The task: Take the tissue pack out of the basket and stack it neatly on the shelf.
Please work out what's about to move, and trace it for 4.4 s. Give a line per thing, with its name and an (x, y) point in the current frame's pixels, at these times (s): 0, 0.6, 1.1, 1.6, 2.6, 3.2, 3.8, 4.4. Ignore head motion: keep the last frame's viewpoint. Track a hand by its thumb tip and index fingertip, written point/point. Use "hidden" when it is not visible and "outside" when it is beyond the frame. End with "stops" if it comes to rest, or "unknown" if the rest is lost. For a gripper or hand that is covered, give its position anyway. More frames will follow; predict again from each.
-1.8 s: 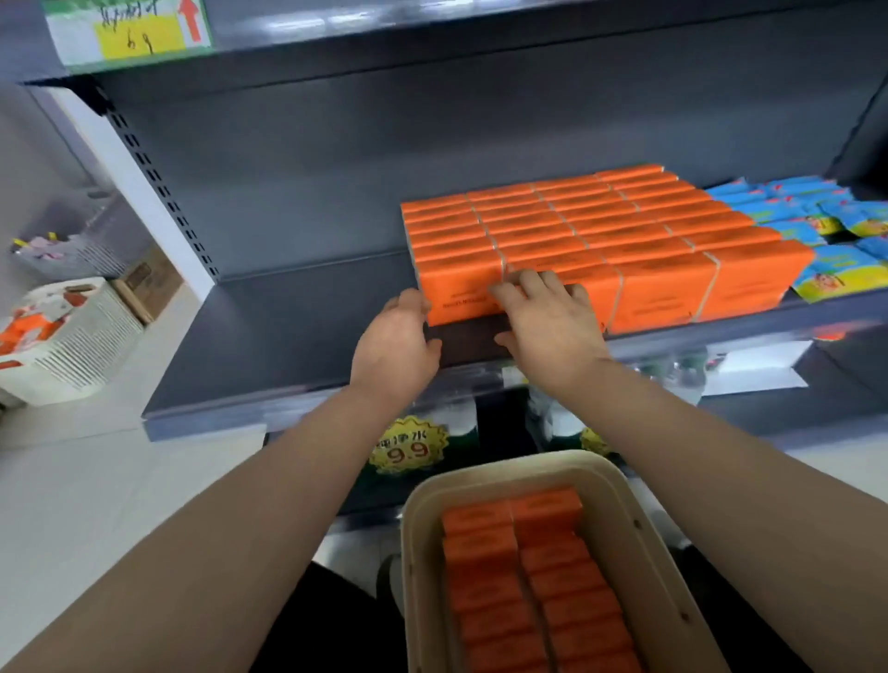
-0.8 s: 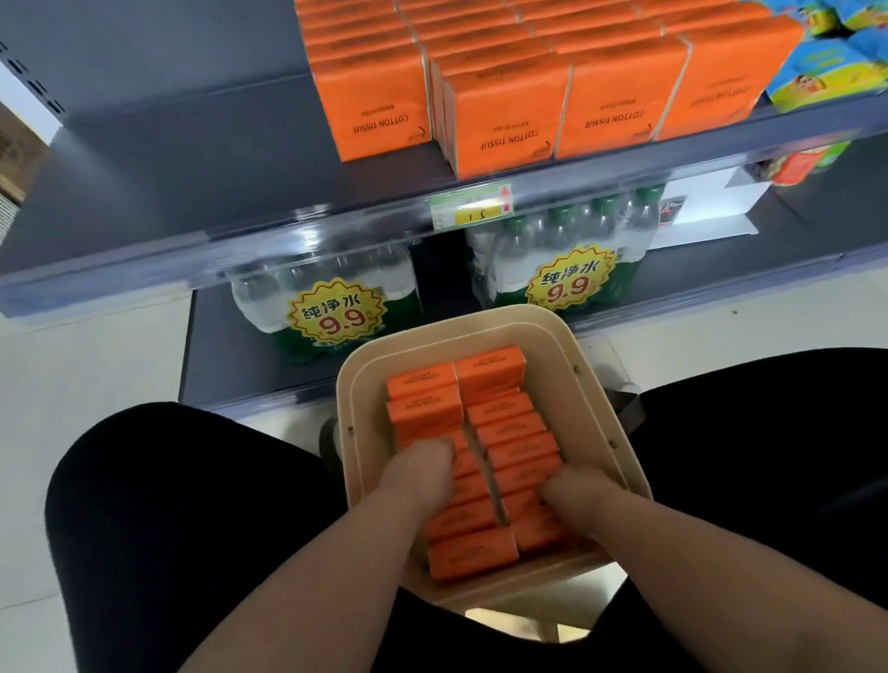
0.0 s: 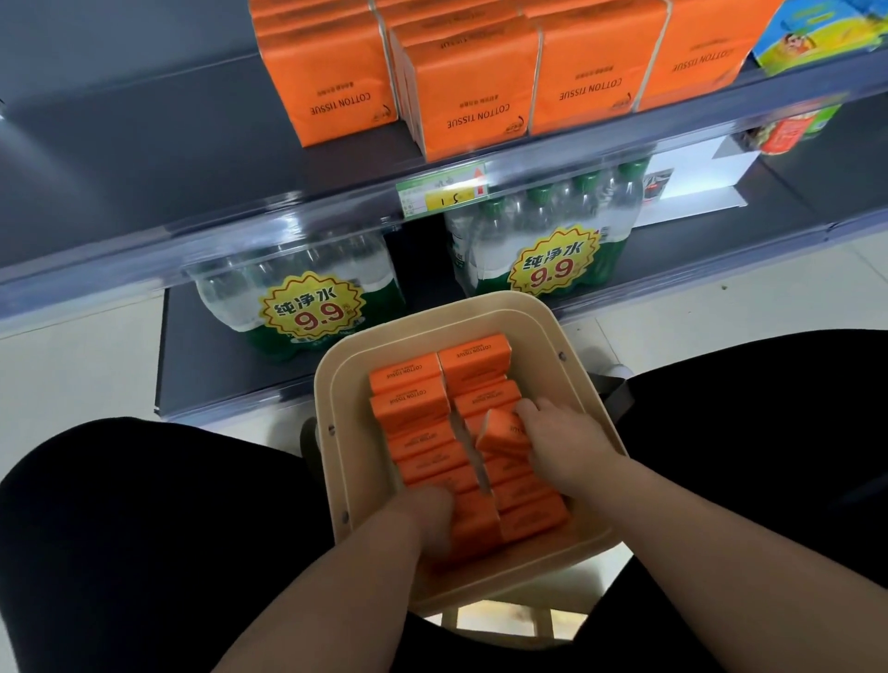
orange tissue pack: (469, 525) (414, 403) (310, 121) (346, 67) (325, 60) stops
orange tissue pack: (511, 434) (491, 378) (479, 36) outside (299, 107) (343, 122) (354, 126) (354, 126)
left hand: (453, 541)/(448, 512) (405, 421)/(391, 375) (248, 129)/(253, 70) (285, 69)/(311, 7) (188, 95)/(185, 18) (306, 129)/(278, 64) (341, 244)/(303, 154) (386, 355)/(401, 320)
right hand: (534, 438)/(518, 412) (501, 379)/(488, 345) (545, 75)/outside outside (331, 81)/(252, 29) (394, 109)/(348, 27) (491, 292)/(457, 237) (494, 337)/(467, 300)

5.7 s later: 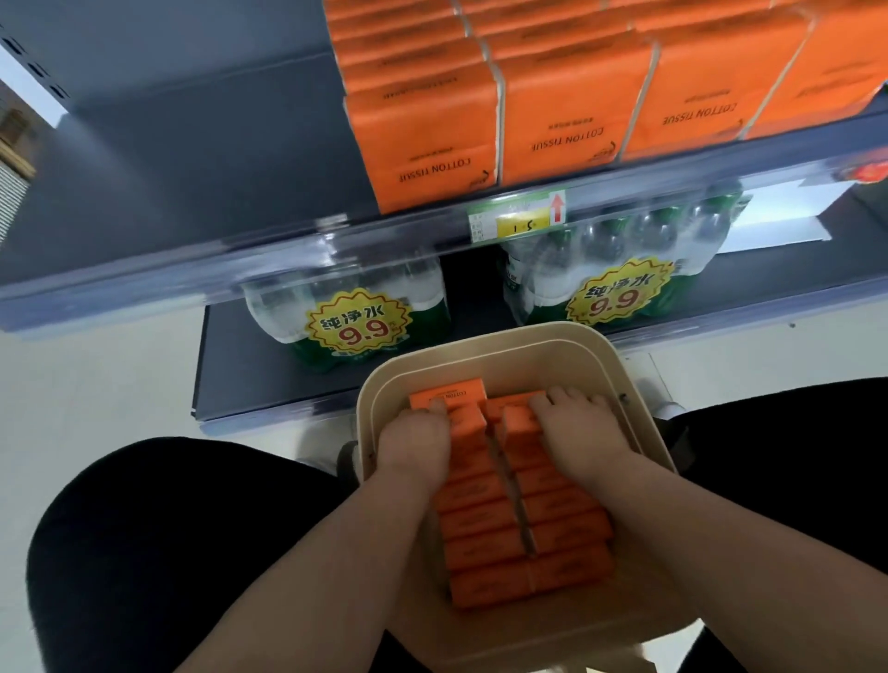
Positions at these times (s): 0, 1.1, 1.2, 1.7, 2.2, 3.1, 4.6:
orange tissue pack: (455, 427) (242, 47) (252, 31) (284, 0) outside stops
orange tissue pack: (530, 430) outside outside outside outside (282, 40) (285, 41)
left hand: (438, 437)/(438, 407) (186, 55)/(182, 17) (202, 41)/(201, 5) outside outside (183, 67)/(186, 14) (454, 409)/(462, 386)
right hand: (545, 418)/(532, 400) outside outside outside outside outside (565, 438)/(546, 421)

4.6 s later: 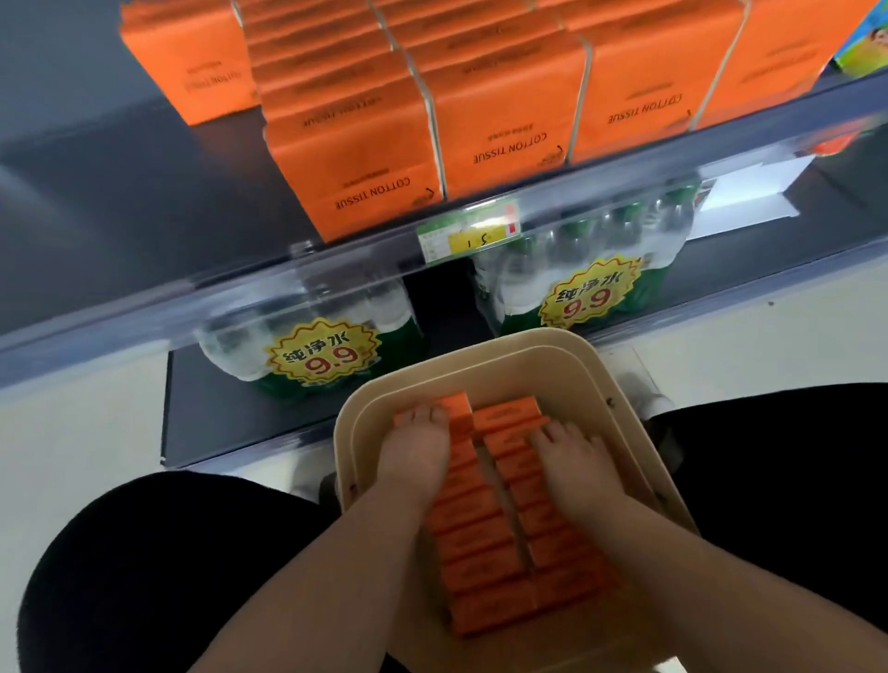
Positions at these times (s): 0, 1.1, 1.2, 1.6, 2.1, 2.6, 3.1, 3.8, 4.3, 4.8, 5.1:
orange tissue pack: (438, 418) (439, 461) (439, 463) (442, 445) (339, 353) (160, 155) (169, 92) (211, 80) (179, 47) stops
orange tissue pack: (527, 463) (524, 462) (525, 463) (509, 455) (476, 343) outside outside outside (145, 89) (194, 101) (169, 89)
left hand: (432, 432)/(440, 405) (434, 470)/(433, 457) (434, 470)/(434, 456) (427, 457)/(425, 431) (311, 388)/(286, 333) (79, 167)/(42, 118) (89, 85)/(86, 30) (133, 60)/outside (14, 133)/outside (132, 128)/(125, 101) (91, 123)/(100, 92)
right hand: (550, 450)/(529, 433) (523, 449)/(516, 443) (527, 450)/(519, 444) (522, 444)/(512, 439) (513, 354)/(489, 298) outside outside outside (146, 50)/(91, 11) (221, 74)/outside (224, 55)/outside

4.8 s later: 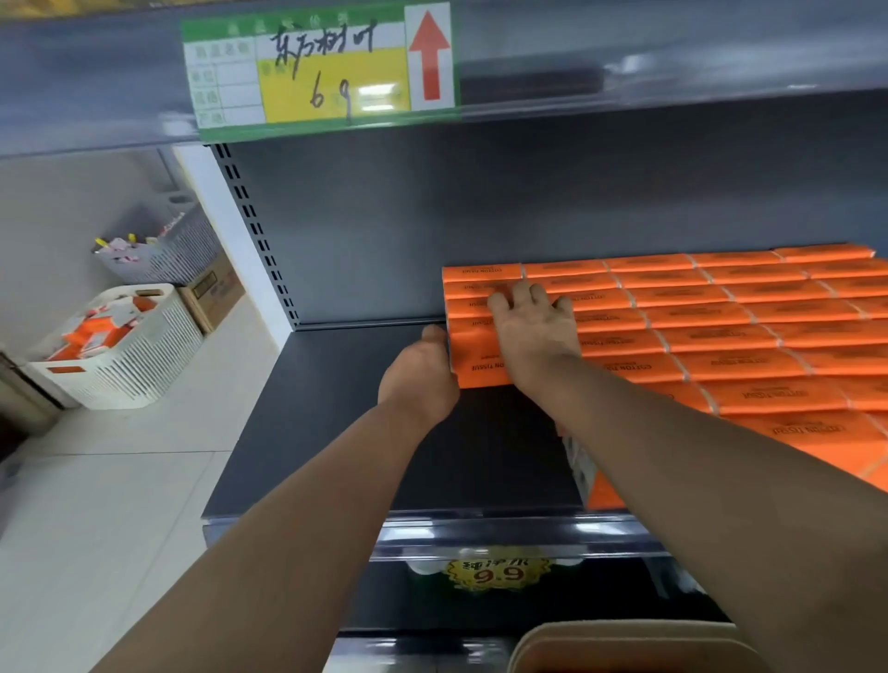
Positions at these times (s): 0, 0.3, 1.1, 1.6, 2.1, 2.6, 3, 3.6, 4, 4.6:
orange tissue pack: hidden hidden outside outside outside outside outside outside outside (573, 537)
orange tissue pack: outside outside outside outside outside outside outside outside outside (804, 555)
left hand: (443, 367)/(443, 347) (445, 380)/(450, 355) outside outside outside outside outside outside outside (566, 592)/(549, 521)
right hand: (522, 348)/(499, 291) (557, 361)/(531, 302) outside outside outside outside outside outside outside (878, 628)/(878, 540)

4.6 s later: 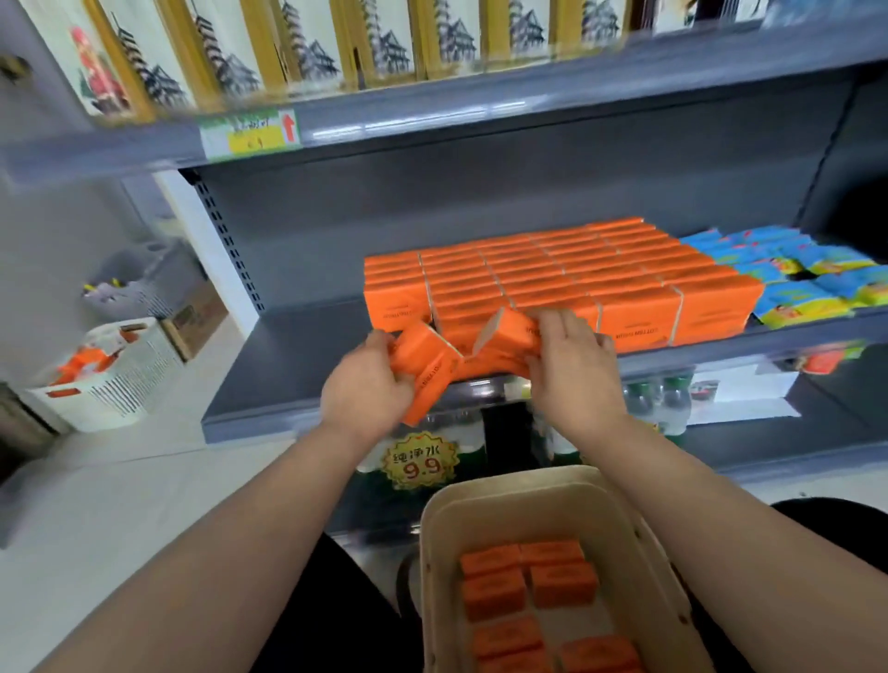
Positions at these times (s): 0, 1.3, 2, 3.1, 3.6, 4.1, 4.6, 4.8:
orange tissue pack: (420, 369) (393, 297) stops
orange tissue pack: (513, 340) (387, 270) (392, 325) (402, 342) stops
orange tissue pack: (562, 583) (562, 583) (562, 583) (562, 583) (555, 582) (565, 603) (570, 597) (566, 578)
left hand: (399, 372)/(393, 345) (327, 321)/(331, 290) (353, 338)/(357, 326) (499, 555)/(494, 553) (508, 582)/(500, 570) (488, 574)/(489, 565) (491, 582)/(491, 573) (498, 573)/(490, 554)
right hand: (538, 361)/(531, 319) (402, 270)/(389, 230) (411, 310)/(384, 284) (579, 560)/(561, 537) (563, 568)/(552, 559) (566, 585)/(562, 568) (575, 578)/(560, 561) (573, 565)/(558, 549)

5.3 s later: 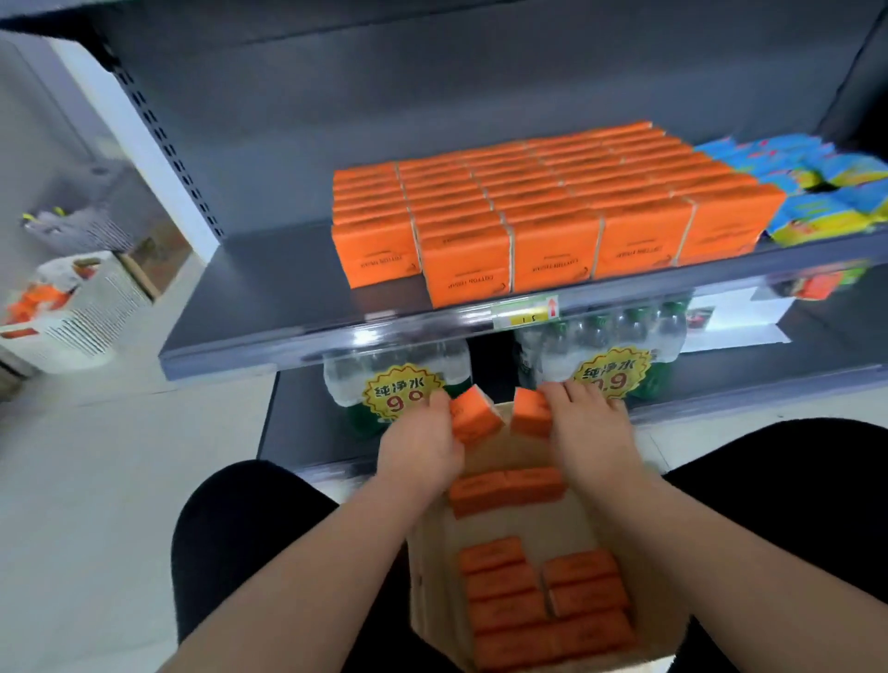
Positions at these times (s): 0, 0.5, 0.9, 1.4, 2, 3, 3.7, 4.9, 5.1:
beige plastic basket: (541, 544) (541, 544) (541, 544) (541, 544) (541, 544) (541, 544) (531, 534) (417, 558) (411, 557)
orange tissue pack: (469, 416) (374, 268) (375, 258) (379, 262) (368, 240) stops
orange tissue pack: (541, 412) (500, 219) (475, 183) (417, 170) (370, 276) (380, 279) stops
left hand: (448, 431)/(447, 405) (344, 277)/(335, 250) (338, 254)/(353, 231) (322, 246)/(326, 207) (312, 287)/(317, 251) (395, 394)/(397, 372) (399, 502)/(407, 478) (301, 511)/(303, 483) (320, 501)/(323, 475)
right hand: (558, 420)/(540, 385) (537, 236)/(501, 182) (506, 177)/(469, 137) (450, 167)/(420, 115) (386, 263)/(349, 231) (543, 424)/(504, 379) (583, 475)/(562, 448) (477, 495)/(474, 472) (478, 507)/(470, 479)

